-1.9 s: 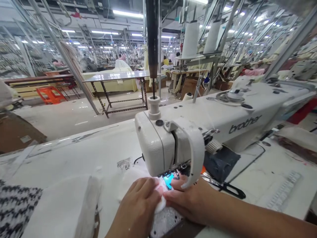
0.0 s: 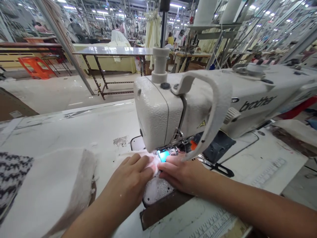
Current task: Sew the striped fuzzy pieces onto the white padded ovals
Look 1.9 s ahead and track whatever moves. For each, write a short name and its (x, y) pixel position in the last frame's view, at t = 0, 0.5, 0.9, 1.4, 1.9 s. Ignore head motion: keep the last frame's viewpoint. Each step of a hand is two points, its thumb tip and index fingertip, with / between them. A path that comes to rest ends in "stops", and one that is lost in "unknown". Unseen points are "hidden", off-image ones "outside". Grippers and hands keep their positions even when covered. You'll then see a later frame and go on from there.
sewn striped and white padded oval: (147, 159) (149, 161) (150, 162) (149, 163) (150, 165)
left hand: (148, 175)/(156, 173) (155, 176)/(158, 172) (157, 179)/(159, 167) (171, 200)/(158, 163) (167, 190)/(158, 161)

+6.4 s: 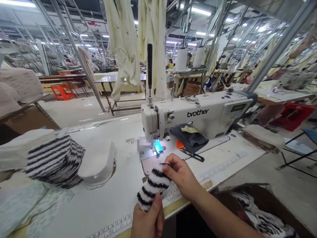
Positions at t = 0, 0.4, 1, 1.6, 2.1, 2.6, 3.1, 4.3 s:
sewn striped and white padded oval: (154, 187) (157, 187) (155, 206) (165, 210) (161, 198) (169, 207) (148, 198) (166, 207)
left hand: (160, 191)/(165, 208) (146, 202)/(144, 189) (143, 186)/(140, 188) (153, 188)/(152, 195) (155, 190)/(149, 180) unknown
right hand: (162, 167)/(167, 170) (164, 167)/(167, 170) (156, 192)/(159, 195) (163, 179)/(160, 187) (164, 200)/(159, 176) (170, 186)/(172, 195) (169, 200)/(160, 179) (159, 180)/(157, 181)

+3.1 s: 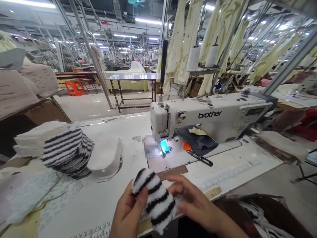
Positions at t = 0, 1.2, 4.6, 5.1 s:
sewn striped and white padded oval: (154, 198) (172, 209) hidden hidden
left hand: (150, 186)/(151, 178) (170, 193)/(166, 189) unknown
right hand: (175, 202)/(166, 179) (167, 181)/(164, 181) (170, 183)/(165, 167) unknown

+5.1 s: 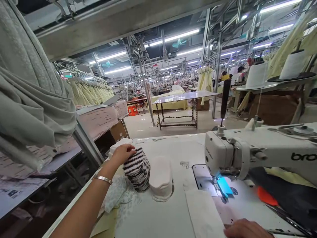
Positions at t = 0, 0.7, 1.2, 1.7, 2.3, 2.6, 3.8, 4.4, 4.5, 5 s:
white padded oval: (208, 211) (207, 221) (208, 222) (210, 234) outside outside outside hidden hidden hidden
black and white striped fuzzy piece: (135, 161) (134, 160) (133, 159) (211, 224) (207, 216) (206, 214) (206, 216) (206, 217) (207, 218) (209, 220)
left hand: (135, 149)/(133, 148) (135, 151)/(134, 149) (133, 151)/(131, 150) (194, 189)/(192, 181) (197, 192)/(201, 187) (197, 192)/(201, 191) (198, 189)/(200, 190) (198, 189)/(200, 191) (198, 189)/(201, 191) (198, 192)/(208, 196)

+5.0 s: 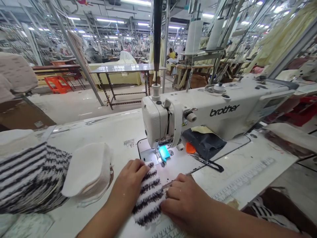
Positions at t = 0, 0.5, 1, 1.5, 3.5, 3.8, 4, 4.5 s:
black and white striped fuzzy piece: (148, 195) (150, 184) (155, 185) (160, 181) hidden (159, 173) (157, 173) (157, 169)
left hand: (138, 172)/(149, 170) (147, 159)/(150, 160) (156, 169)/(160, 165) (160, 164)/(164, 159) unknown
right hand: (169, 206)/(170, 211) (178, 196)/(173, 196) (169, 198)/(167, 196) (172, 189)/(172, 190) unknown

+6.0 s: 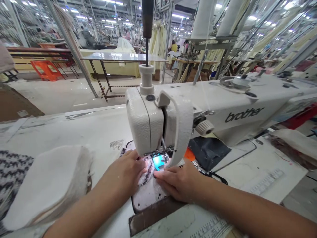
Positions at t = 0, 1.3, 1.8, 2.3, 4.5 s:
black and white striped fuzzy piece: (144, 172) (140, 169) (133, 170) (143, 166) hidden
left hand: (144, 167)/(145, 172) (133, 166)/(137, 165) (113, 170)/(119, 173) (143, 178)/(152, 174) unknown
right hand: (160, 177)/(157, 177) (153, 185)/(153, 183) (154, 183)/(158, 186) (160, 180)/(160, 182) unknown

